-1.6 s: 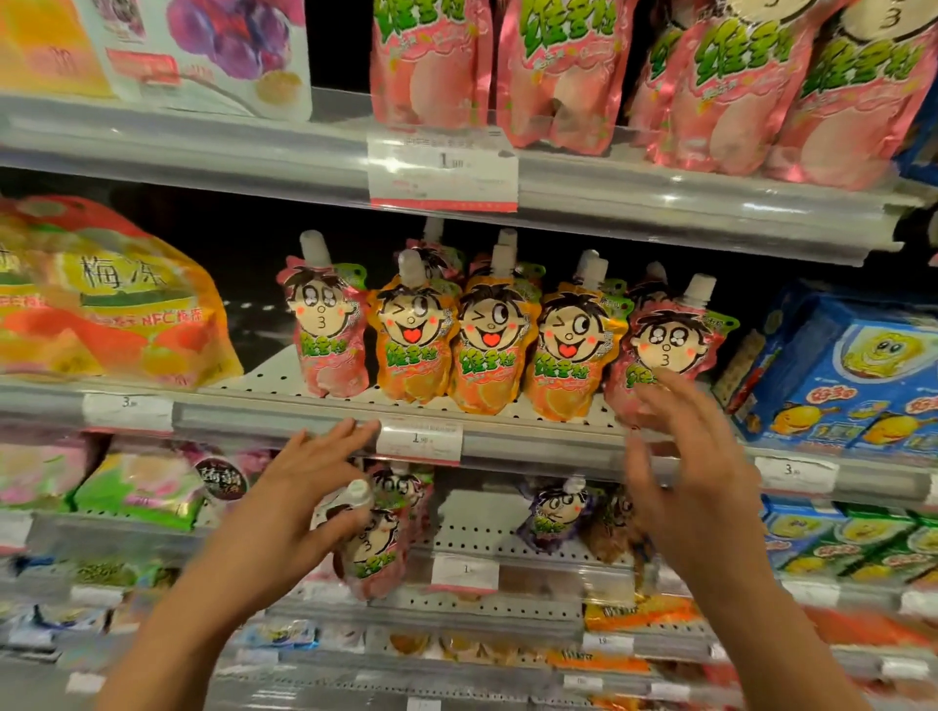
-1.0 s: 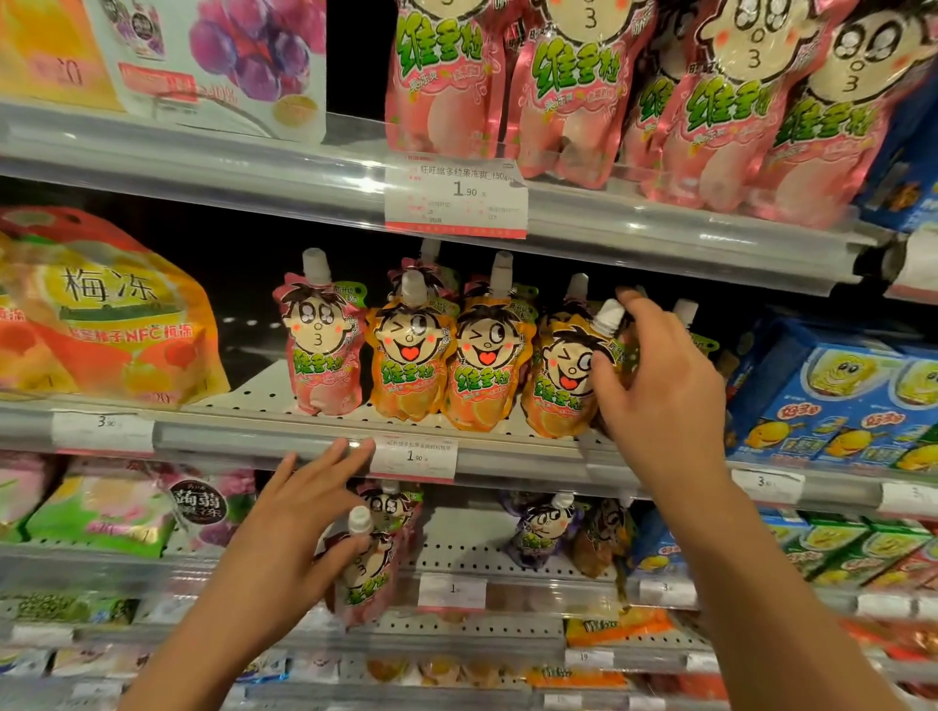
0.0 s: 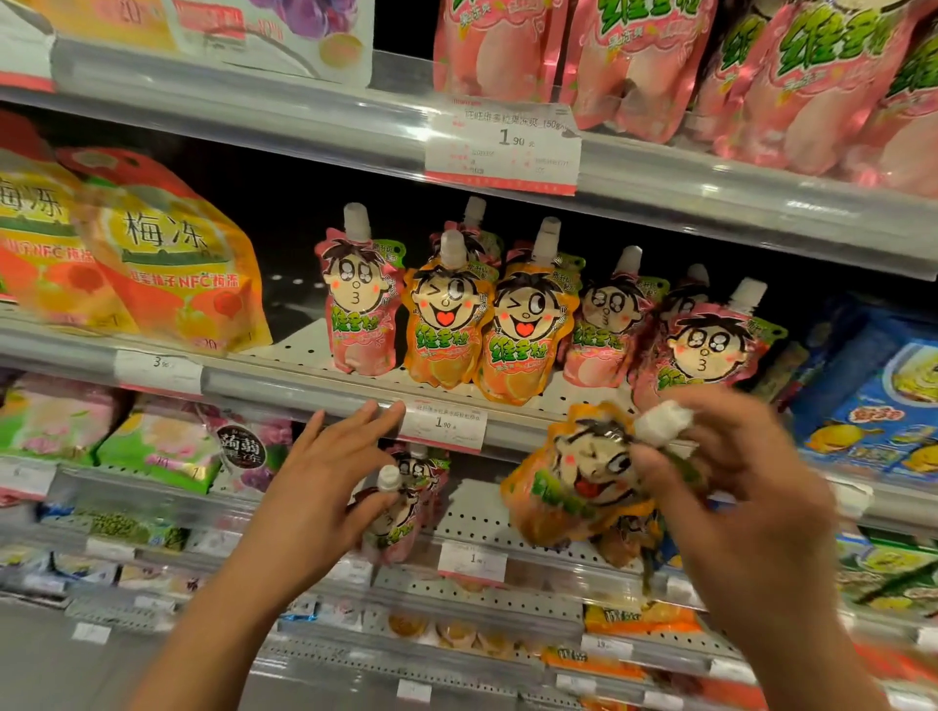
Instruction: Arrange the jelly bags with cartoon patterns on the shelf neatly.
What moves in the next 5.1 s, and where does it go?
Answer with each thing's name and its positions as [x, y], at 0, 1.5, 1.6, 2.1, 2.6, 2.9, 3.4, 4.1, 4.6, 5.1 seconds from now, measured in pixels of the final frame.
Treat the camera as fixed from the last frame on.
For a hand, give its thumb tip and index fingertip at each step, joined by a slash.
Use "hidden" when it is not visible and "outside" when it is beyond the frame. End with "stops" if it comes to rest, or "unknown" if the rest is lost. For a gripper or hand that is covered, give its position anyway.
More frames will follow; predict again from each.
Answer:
orange cartoon jelly pouch: [583, 472] [478, 472] stops
pink cartoon jelly pouch: [393, 520] [390, 523] [389, 522] [392, 520] [451, 526] [545, 525] [641, 360] [633, 350] stops
left hand: [394, 501]/[392, 484] [393, 493]/[393, 480] [393, 495]/[393, 480] [394, 491]/[394, 479] [474, 505]/[477, 490] [517, 503]/[516, 469] [490, 505]/[497, 438] [490, 508]/[500, 438] [438, 517]/[450, 478] [413, 494]/[395, 444]
right hand: [633, 459]/[663, 399] [500, 461]/[497, 464] [493, 461]/[489, 462] [473, 500]/[487, 488] [458, 531]/[462, 465] [552, 496]/[558, 507] [679, 340]/[680, 338] [677, 394]/[704, 351] [558, 513]/[548, 467] [547, 515]/[542, 471]

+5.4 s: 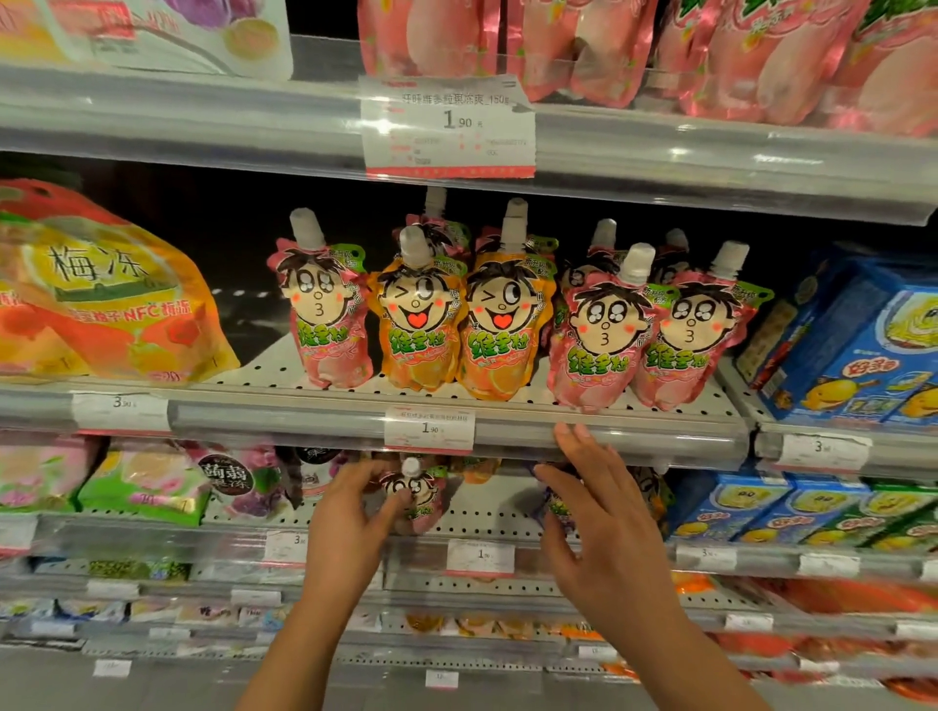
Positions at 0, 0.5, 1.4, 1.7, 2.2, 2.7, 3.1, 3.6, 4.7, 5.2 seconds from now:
orange winking cartoon jelly pouch: [501, 321] [501, 321] [501, 321] [501, 321] [514, 348] [466, 424] [404, 470] [395, 483] [484, 545] [542, 569]
pink cartoon jelly pouch: [415, 494] [453, 567] [594, 536] [595, 572] [602, 591] [589, 541] [560, 400] [507, 335] stops
left hand: [405, 492]/[398, 468] [445, 541]/[450, 544] [505, 320]/[494, 256] [521, 308]/[500, 237] [538, 312]/[534, 290] [473, 357]/[470, 343] [415, 446]/[408, 422] [400, 459]/[400, 412] [516, 505]/[506, 476] [487, 394]/[482, 340]
right hand: [546, 509]/[538, 469] [542, 518]/[537, 487] [626, 520]/[625, 520] [623, 550]/[615, 536] [631, 572]/[626, 530] [625, 531]/[619, 519] [603, 386]/[600, 375] [536, 306]/[536, 279] [495, 537]/[496, 512] [561, 550]/[590, 575]

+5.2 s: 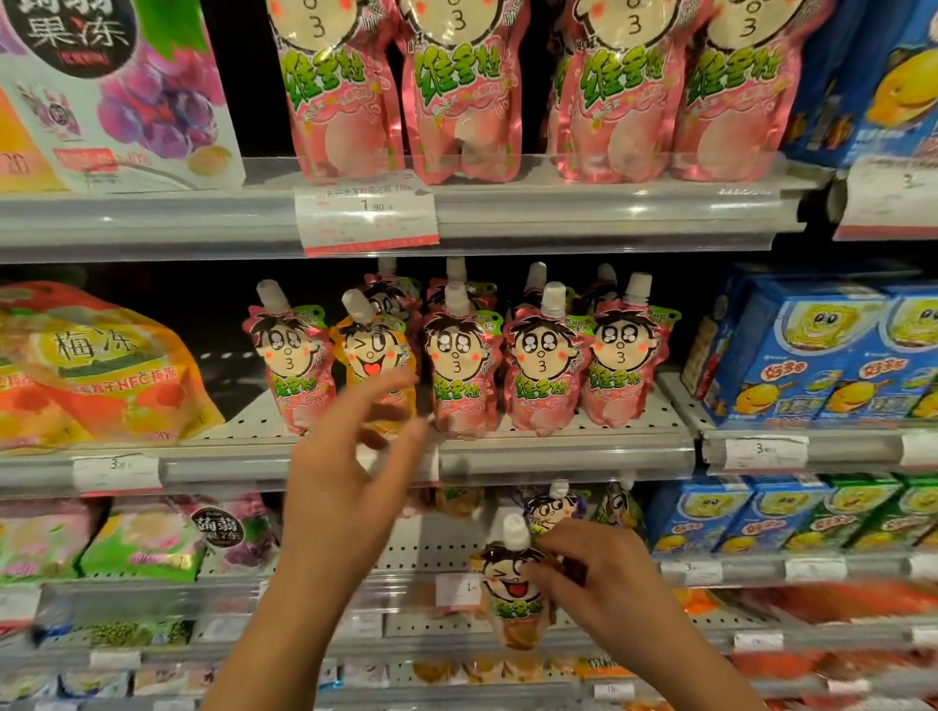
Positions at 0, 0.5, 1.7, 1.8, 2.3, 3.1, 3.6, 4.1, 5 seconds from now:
orange winking cartoon jelly pouch: [514, 589] [527, 578] [561, 589] [565, 591] [574, 597] [538, 587] [509, 588] [373, 628] [374, 496]
orange smiling cartoon jelly pouch: [375, 364] [381, 372] [464, 535] [468, 530] [461, 523] stops
pink cartoon jelly pouch: [412, 503] [412, 503] [412, 503] [412, 503] [412, 503] [385, 506] [364, 527] [245, 625] [130, 516]
left hand: [425, 424]/[417, 377] [370, 369]/[337, 295] [454, 511]/[451, 504] [456, 509]/[450, 499] [458, 527]/[448, 493] [386, 499]/[389, 501] [371, 515]/[370, 514] [273, 610]/[269, 612] [181, 491]/[190, 495]
right hand: [519, 566]/[545, 586] [535, 555]/[563, 576] [569, 565]/[582, 573] [580, 567]/[579, 563] [589, 572]/[585, 566] [551, 569]/[557, 554] [518, 562]/[531, 571] [377, 599]/[378, 596] [377, 473]/[397, 482]

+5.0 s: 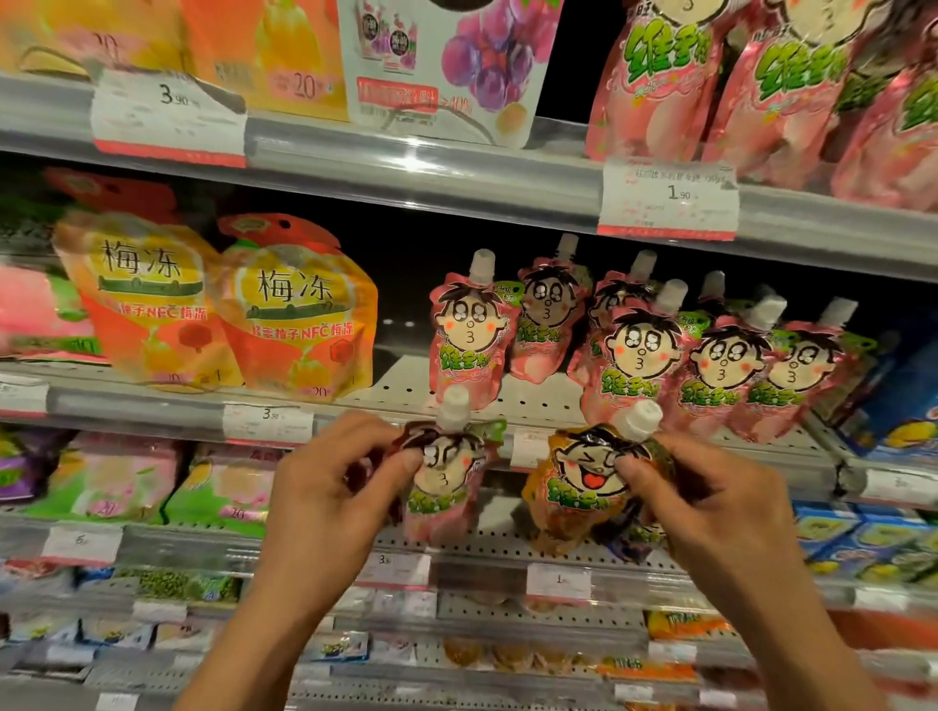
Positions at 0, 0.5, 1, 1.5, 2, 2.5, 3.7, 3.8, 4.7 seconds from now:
orange winking cartoon jelly pouch: [585, 484] [650, 528] [706, 540] [756, 544] [748, 556] [799, 561] [564, 590] [517, 584] [498, 497]
pink cartoon jelly pouch: [440, 476] [551, 343] [574, 346] [563, 356] stops
left hand: [420, 455]/[418, 460] [528, 321]/[541, 308] [557, 328]/[573, 318] [541, 331]/[558, 311] [523, 320]/[533, 298] [529, 334]/[533, 287] [561, 592]/[565, 573] [518, 578]/[522, 558] [486, 479]/[482, 480]
right hand: [622, 463]/[624, 474] [681, 517]/[678, 494] [731, 533]/[723, 505] [807, 524]/[753, 504] [786, 526]/[735, 511] [819, 529]/[785, 503] [634, 539]/[627, 517] [654, 500]/[649, 479] [633, 538]/[633, 475]

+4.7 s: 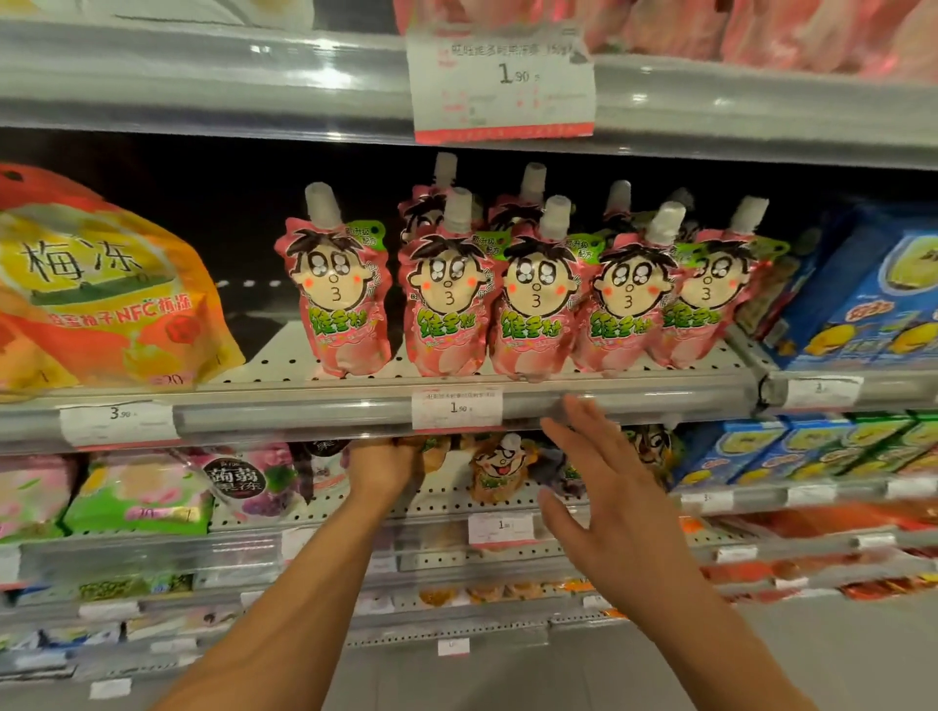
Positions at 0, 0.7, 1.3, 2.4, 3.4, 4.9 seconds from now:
orange cartoon jelly pouch: [654, 447] [654, 447] [654, 447] [548, 547] [399, 495] [420, 465]
left hand: [415, 438]/[411, 440] [435, 500]/[449, 495] [354, 484]/[342, 419] [487, 512]/[463, 413] [390, 501]/[389, 481] [423, 487]/[412, 469]
right hand: [543, 489]/[546, 421] [528, 498]/[536, 424] [685, 459]/[703, 446] [585, 502]/[583, 518] [560, 475]/[548, 422] [476, 477]/[502, 481]

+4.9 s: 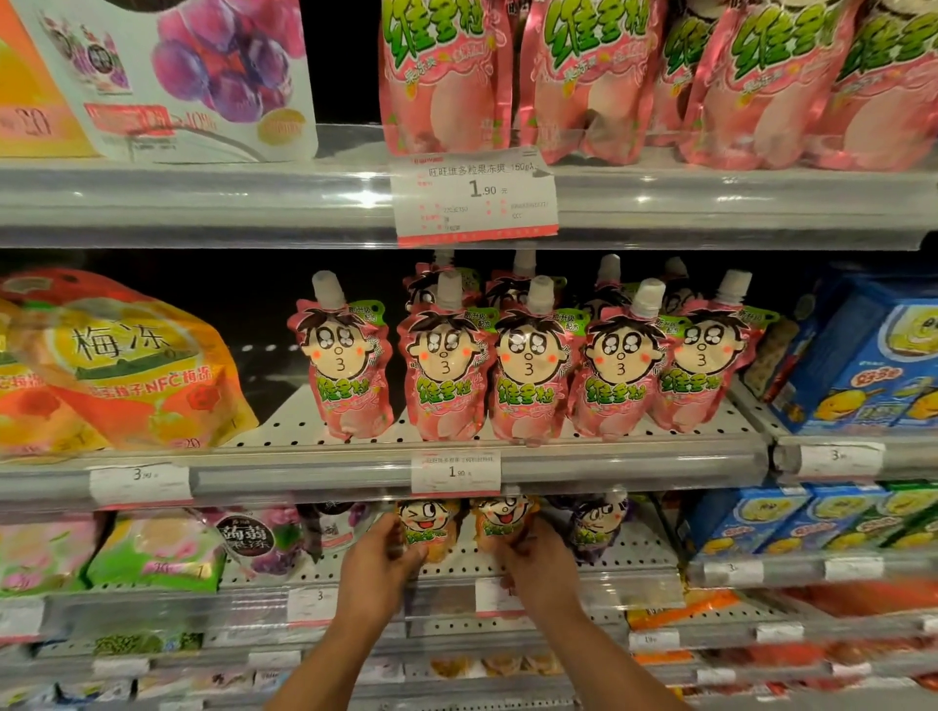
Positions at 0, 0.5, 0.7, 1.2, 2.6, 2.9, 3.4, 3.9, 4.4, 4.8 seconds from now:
pink cartoon jelly pouch: [343, 364] [343, 364] [343, 364] [343, 364] [346, 367] [347, 367] [378, 365] [380, 366] [370, 371] [372, 370]
purple cartoon jelly pouch: [596, 523] [596, 523] [596, 523] [585, 521] [570, 570] stops
left hand: [428, 550]/[417, 530] [426, 548]/[412, 537] [424, 547]/[414, 532] [425, 547]/[409, 518] [366, 395]/[295, 339] [365, 396]/[312, 353] [355, 398]/[348, 390] [386, 380]/[376, 360] [367, 382]/[368, 359] [368, 384]/[368, 354]
right hand: [482, 539]/[509, 544] [598, 585]/[613, 581] [590, 559]/[627, 532] [577, 542]/[595, 528] [509, 401]/[571, 375] [511, 397]/[565, 387] [523, 403]/[566, 386] [451, 324]/[486, 281] [485, 308]/[497, 335] [549, 308]/[564, 325]

